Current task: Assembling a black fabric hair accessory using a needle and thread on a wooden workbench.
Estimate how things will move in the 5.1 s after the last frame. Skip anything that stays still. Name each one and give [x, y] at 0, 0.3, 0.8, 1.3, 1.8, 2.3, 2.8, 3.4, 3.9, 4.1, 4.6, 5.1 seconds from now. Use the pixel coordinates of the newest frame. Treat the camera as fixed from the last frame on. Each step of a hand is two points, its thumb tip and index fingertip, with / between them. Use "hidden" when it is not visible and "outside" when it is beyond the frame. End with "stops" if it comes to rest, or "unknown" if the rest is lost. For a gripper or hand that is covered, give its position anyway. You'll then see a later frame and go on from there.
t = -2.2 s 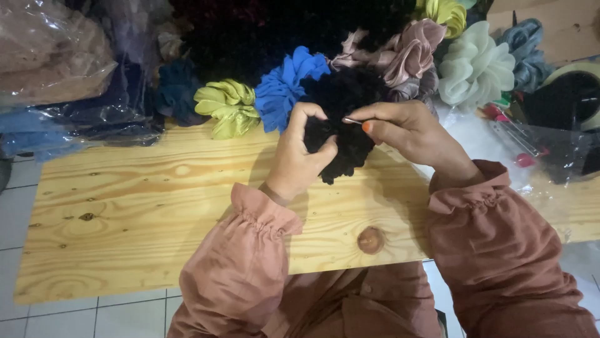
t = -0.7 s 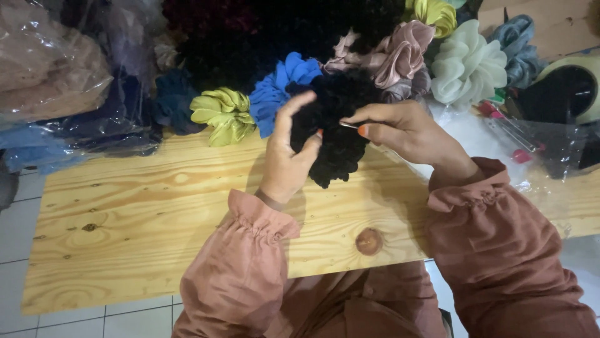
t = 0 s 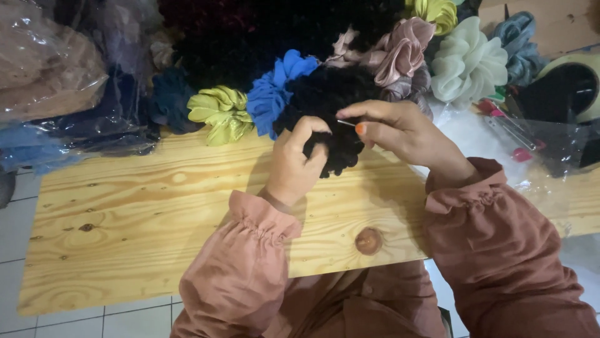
left hand: [322, 142]/[328, 131] [327, 132]/[322, 138] [328, 137]/[326, 101] [326, 134]/[322, 102] [328, 136]/[322, 105] [315, 130]/[307, 116] [309, 113]/[313, 127] [330, 132]/[316, 123] [320, 126]/[311, 114] [312, 122]/[296, 99] [311, 114]/[304, 111] [317, 131]/[294, 102]

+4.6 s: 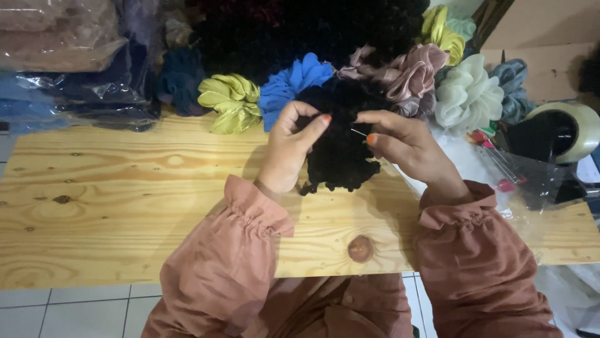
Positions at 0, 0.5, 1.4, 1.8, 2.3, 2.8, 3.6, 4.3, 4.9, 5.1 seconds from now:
small metal needle tool: [360, 132] [357, 139] [363, 135] [371, 139] [350, 144] [354, 134] [358, 142] [364, 123] [353, 144] [355, 147]
left hand: [326, 116]/[319, 113] [331, 134]/[313, 102] [330, 140]/[325, 95] [337, 128]/[321, 97] [341, 140]/[332, 107] [340, 137]/[334, 107] [333, 125]/[317, 117] [314, 119]/[306, 108] [318, 116]/[316, 107] [329, 127]/[305, 110]
right hand: [374, 137]/[356, 114] [372, 143]/[355, 125] [375, 142]/[358, 119] [383, 144]/[361, 124] [364, 149]/[343, 133] [369, 139]/[350, 127] [377, 147]/[356, 127] [378, 129]/[359, 114] [369, 147]/[349, 121] [369, 151]/[347, 131]

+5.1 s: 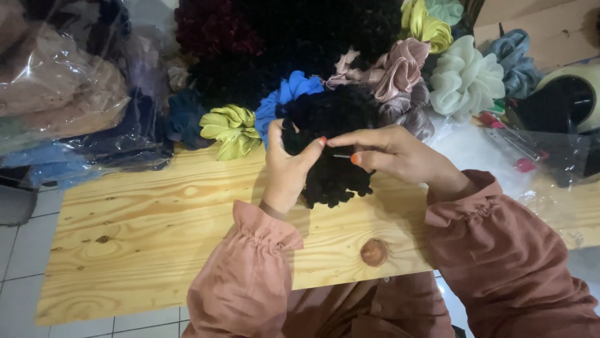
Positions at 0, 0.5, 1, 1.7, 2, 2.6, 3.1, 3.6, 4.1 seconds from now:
small metal needle tool: [343, 156] [345, 136] [348, 136] [343, 142] [345, 142] [346, 135] [346, 140] [343, 153] [343, 165]
left hand: [319, 139]/[294, 128] [309, 147]/[297, 127] [292, 141]/[283, 121] [320, 131]/[297, 117] [308, 138]/[287, 128] [319, 144]/[298, 131] [329, 142]/[306, 135] [313, 142]/[308, 129] [328, 145]/[303, 126]
right hand: [357, 157]/[332, 142] [359, 139]/[337, 130] [360, 139]/[340, 128] [356, 144]/[337, 135] [360, 143]/[338, 138] [357, 138]/[337, 128] [358, 142]/[339, 122] [354, 152]/[339, 143] [352, 164]/[332, 157]

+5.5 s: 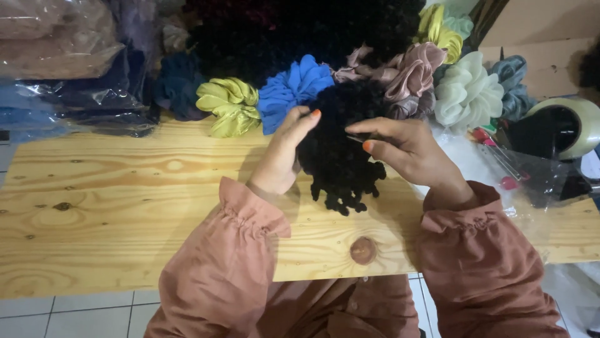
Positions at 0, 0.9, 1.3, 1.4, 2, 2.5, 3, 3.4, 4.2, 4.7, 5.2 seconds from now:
small metal needle tool: [356, 139] [361, 154] [359, 135] [356, 125] [346, 134] [356, 129] [365, 137] [358, 138] [360, 133] [363, 136] [366, 127]
left hand: [323, 118]/[315, 104] [338, 135]/[318, 106] [345, 142]/[324, 110] [336, 136]/[322, 108] [320, 116]/[310, 99] [319, 121]/[313, 105] [337, 132]/[318, 110] [335, 135]/[321, 109] [332, 148]/[328, 116] [326, 141]/[324, 123] [331, 151]/[331, 139]
right hand: [372, 144]/[354, 129] [367, 155]/[350, 139] [372, 139]/[353, 123] [370, 129]/[350, 112] [361, 140]/[343, 126] [370, 134]/[349, 119] [376, 139]/[357, 124] [372, 140]/[349, 126] [376, 136]/[350, 128] [375, 138]/[356, 129] [377, 129]/[357, 117]

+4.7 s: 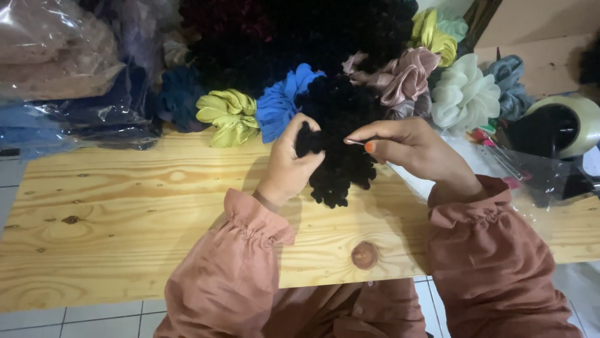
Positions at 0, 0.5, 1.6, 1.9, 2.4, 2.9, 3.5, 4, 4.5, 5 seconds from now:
small metal needle tool: [356, 143] [359, 133] [356, 132] [352, 132] [351, 145] [349, 141] [358, 129] [348, 136] [347, 146] [349, 148]
left hand: [322, 148]/[318, 131] [327, 158]/[326, 147] [340, 151]/[313, 156] [328, 143]/[308, 152] [318, 134]/[307, 137] [331, 143]/[321, 127] [312, 142]/[306, 101] [310, 145]/[307, 126] [321, 132]/[315, 118] [334, 135]/[321, 121]
right hand: [369, 145]/[349, 136] [370, 135]/[350, 124] [368, 133]/[348, 125] [366, 135]/[347, 128] [360, 148]/[342, 138] [362, 143]/[340, 134] [369, 131]/[351, 121] [364, 142]/[349, 118] [361, 150]/[346, 123] [365, 149]/[344, 124]

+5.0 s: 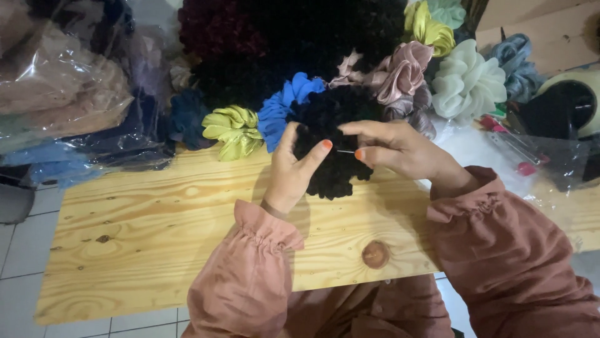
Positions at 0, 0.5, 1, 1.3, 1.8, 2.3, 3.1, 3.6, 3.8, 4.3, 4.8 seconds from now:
small metal needle tool: [347, 151] [350, 144] [353, 140] [347, 142] [356, 123] [362, 127] [346, 134] [350, 130] [350, 129] [353, 123] [351, 132]
left hand: [330, 140]/[317, 127] [317, 150]/[316, 128] [329, 153]/[326, 131] [337, 153]/[327, 143] [327, 150]/[320, 127] [327, 140]/[332, 137] [328, 146]/[326, 115] [319, 144]/[304, 108] [319, 144]/[295, 103] [314, 145]/[296, 107] [318, 149]/[306, 97]
right hand: [362, 151]/[339, 128] [364, 150]/[343, 132] [371, 142]/[348, 121] [365, 143]/[343, 125] [366, 126]/[350, 122] [376, 133]/[358, 116] [360, 138]/[340, 128] [363, 132]/[346, 123] [363, 131]/[345, 123] [367, 127]/[350, 118] [365, 136]/[344, 117]

